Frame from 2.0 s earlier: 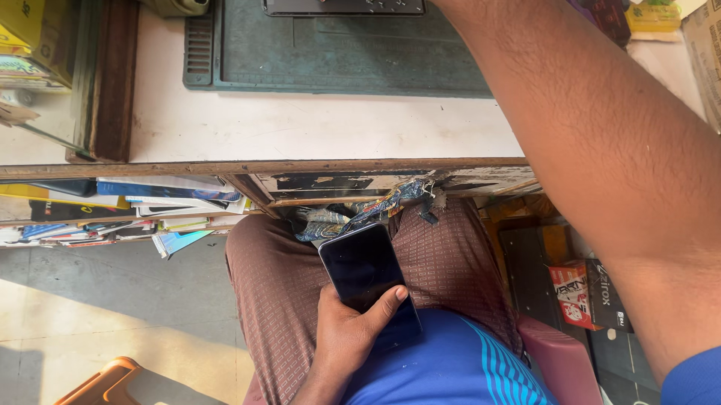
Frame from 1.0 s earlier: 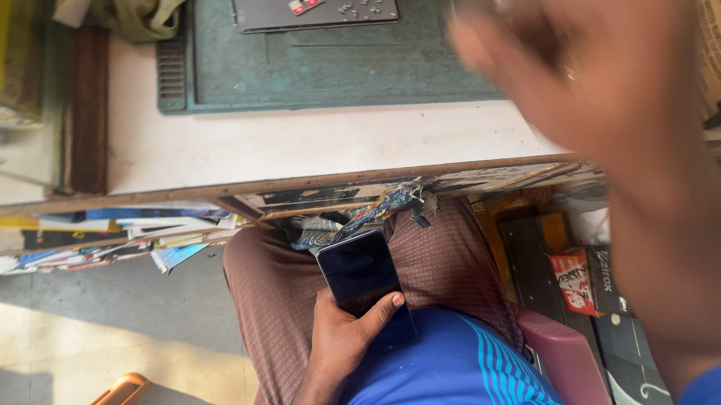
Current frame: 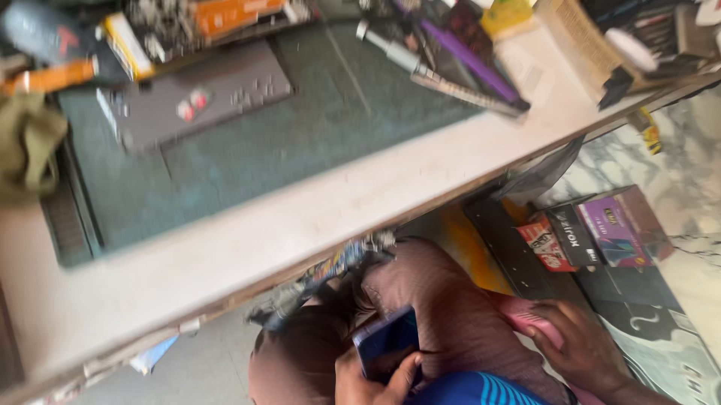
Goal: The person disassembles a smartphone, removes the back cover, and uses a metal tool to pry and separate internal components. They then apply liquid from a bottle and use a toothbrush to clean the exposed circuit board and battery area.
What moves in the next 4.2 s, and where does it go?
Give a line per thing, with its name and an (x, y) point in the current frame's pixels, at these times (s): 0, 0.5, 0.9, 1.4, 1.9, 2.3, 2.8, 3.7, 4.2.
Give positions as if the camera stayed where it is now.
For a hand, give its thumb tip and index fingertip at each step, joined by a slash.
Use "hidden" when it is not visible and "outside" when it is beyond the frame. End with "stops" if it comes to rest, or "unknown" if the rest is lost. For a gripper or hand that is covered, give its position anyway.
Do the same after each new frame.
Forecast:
smartphone body: (389, 349) (394, 352) (412, 395) outside outside stops
left hand: (417, 353)/(405, 338) (380, 346)/(387, 321) (390, 399)/(382, 332) outside/(357, 340) outside/(351, 342) outside/(353, 339) outside/(361, 340) outside/(357, 342) outside/(361, 342)
right hand: (530, 329)/(532, 306) (493, 370)/(479, 341) outside outside outside outside/(462, 397) outside/(450, 395) outside outside

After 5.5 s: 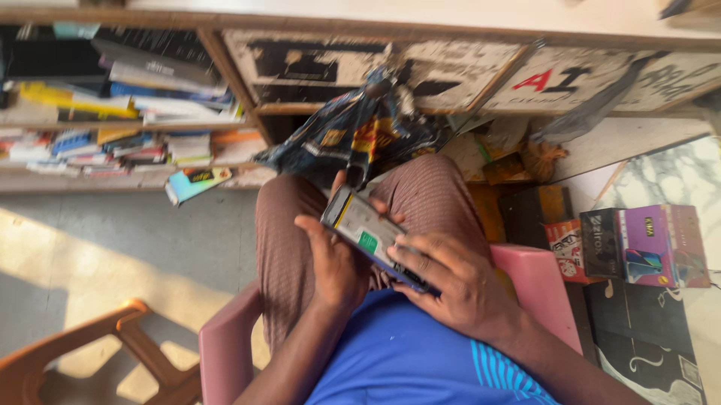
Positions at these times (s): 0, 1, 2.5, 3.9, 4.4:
smartphone body: (377, 240) (355, 271) (377, 288) (394, 294) (407, 290)
lavender phone frame: (375, 245) hidden (376, 276) (395, 280) (403, 267)
thin dark pry card: hidden hidden (465, 291) (447, 315) (428, 288)
left hand: (299, 220)/(349, 174) (330, 245)/(332, 246) (364, 285)/(364, 275) (388, 292)/(370, 286) (407, 294)/(392, 276)
right hand: (400, 297)/(394, 249) (542, 70)/(582, 6) (446, 307)/(445, 293) (437, 316)/(436, 298) (425, 286)/(423, 263)

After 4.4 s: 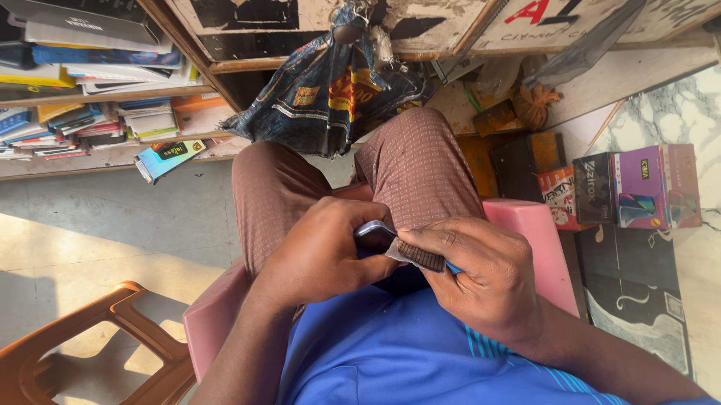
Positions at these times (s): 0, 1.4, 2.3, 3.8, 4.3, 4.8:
smartphone body: (394, 256) (426, 230) hidden (400, 237) (397, 239) (402, 242)
lavender phone frame: (389, 233) (423, 188) hidden (395, 213) (394, 213) (404, 215)
thin dark pry card: (416, 254) (471, 195) (442, 219) (418, 222) (424, 222) (443, 229)
left hand: (395, 261)/(377, 243) (445, 203)/(426, 209) (472, 239)/(450, 221) (403, 248)/(398, 227) (395, 246)/(391, 223) (399, 249)/(396, 230)
right hand: (414, 252)/(410, 228) (486, 203)/(470, 172) (482, 213)/(441, 193) (424, 229)/(413, 211) (411, 226)/(416, 207) (428, 232)/(436, 215)

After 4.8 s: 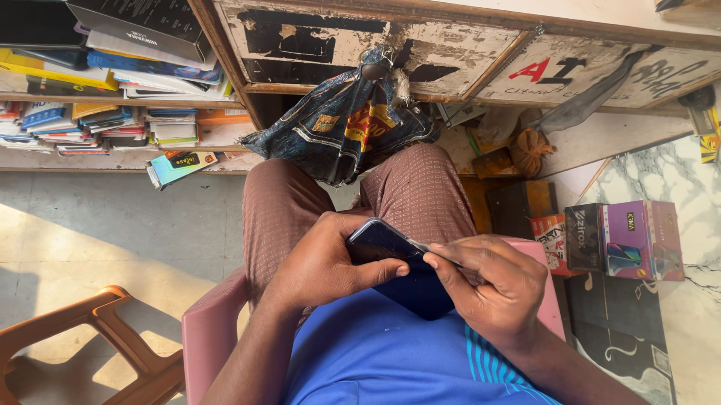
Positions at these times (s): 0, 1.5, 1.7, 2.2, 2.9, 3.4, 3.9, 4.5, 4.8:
smartphone body: (406, 267) (414, 260) (414, 271) (430, 267) (438, 263) (390, 250) (359, 258) (322, 230) (331, 217)
lavender phone frame: (409, 242) (406, 222) (412, 219) (426, 213) (431, 218) (408, 247) (368, 260) (321, 232) (330, 218)
silver and black motherboard cover: hidden hidden hidden hidden hidden hidden hidden (294, 202) (300, 187)
thin dark pry card: (445, 258) (414, 217) (422, 222) (463, 219) (437, 207) (438, 104) hidden hidden hidden
left hand: (402, 273)/(400, 255) (410, 266)/(405, 240) (411, 273)/(402, 239) (436, 261)/(427, 241) (456, 250)/(453, 227) (379, 220)/(392, 202) (330, 230)/(374, 199) (246, 215)/(338, 162) (251, 201)/(326, 150)
right hand: (430, 259)/(440, 243) (420, 235)/(430, 215) (436, 229)/(434, 204) (474, 220)/(460, 203) (454, 212)/(441, 194) (460, 116)/(462, 119) unknown

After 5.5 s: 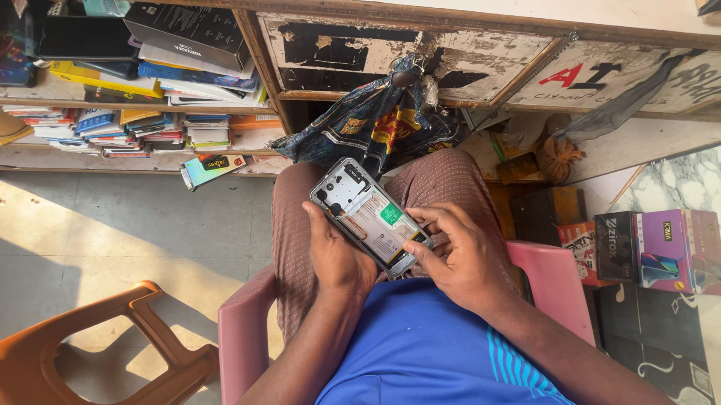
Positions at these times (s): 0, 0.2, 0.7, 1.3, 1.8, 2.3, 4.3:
smartphone body: (371, 216) (371, 217) (377, 214) (387, 209) (406, 238) (412, 246) (403, 233)
lavender phone frame: (371, 218) (371, 220) (373, 219) (373, 235) (371, 259) (379, 262) (371, 253)
silver and black motherboard cover: (344, 188) (346, 189) (349, 185) (369, 180) (397, 201) (404, 207) hidden
left hand: (302, 205)/(351, 181) (307, 206)/(349, 187) (330, 207)/(352, 176) (387, 225)/(339, 167) (372, 245)/(376, 177) (381, 245)/(383, 181) (371, 234)/(378, 175)
right hand: (405, 249)/(408, 210) (406, 246)/(408, 214) (412, 261)/(413, 219) (395, 310)/(391, 241) (415, 240)/(415, 205) (418, 231)/(418, 218) (378, 78)/(382, 72)

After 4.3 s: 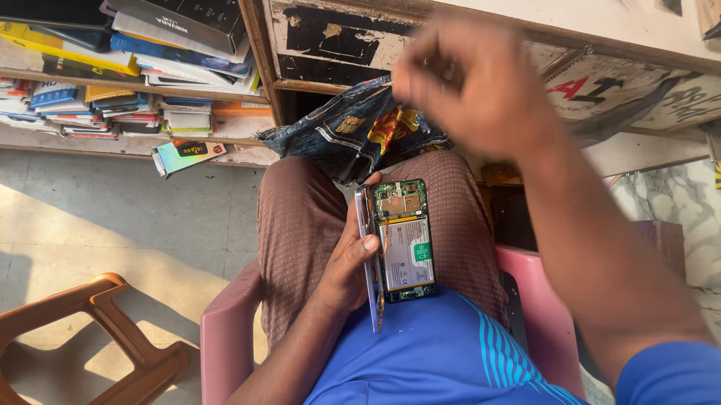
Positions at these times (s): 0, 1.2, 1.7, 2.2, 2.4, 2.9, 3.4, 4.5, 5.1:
smartphone body: (403, 241) (401, 240) (402, 240) (403, 242) (402, 240) (404, 243) (405, 244) (398, 235) (390, 225)
lavender phone frame: (370, 260) (365, 261) (364, 262) (364, 263) (365, 259) (368, 263) (371, 264) (356, 257) (342, 252)
slim dark metal spudger: hidden hidden hidden hidden (490, 166) (456, 211) (451, 221) (481, 205) (449, 224)
left hand: (374, 243)/(376, 176) (367, 244)/(370, 177) (367, 245)/(368, 177) (366, 247)/(369, 178) (367, 244)/(371, 177) (372, 246)/(374, 178) (373, 247)/(377, 180) (349, 242)/(366, 174) (322, 235)/(348, 171)
right hand: (395, 78)/(399, 71) outside unknown

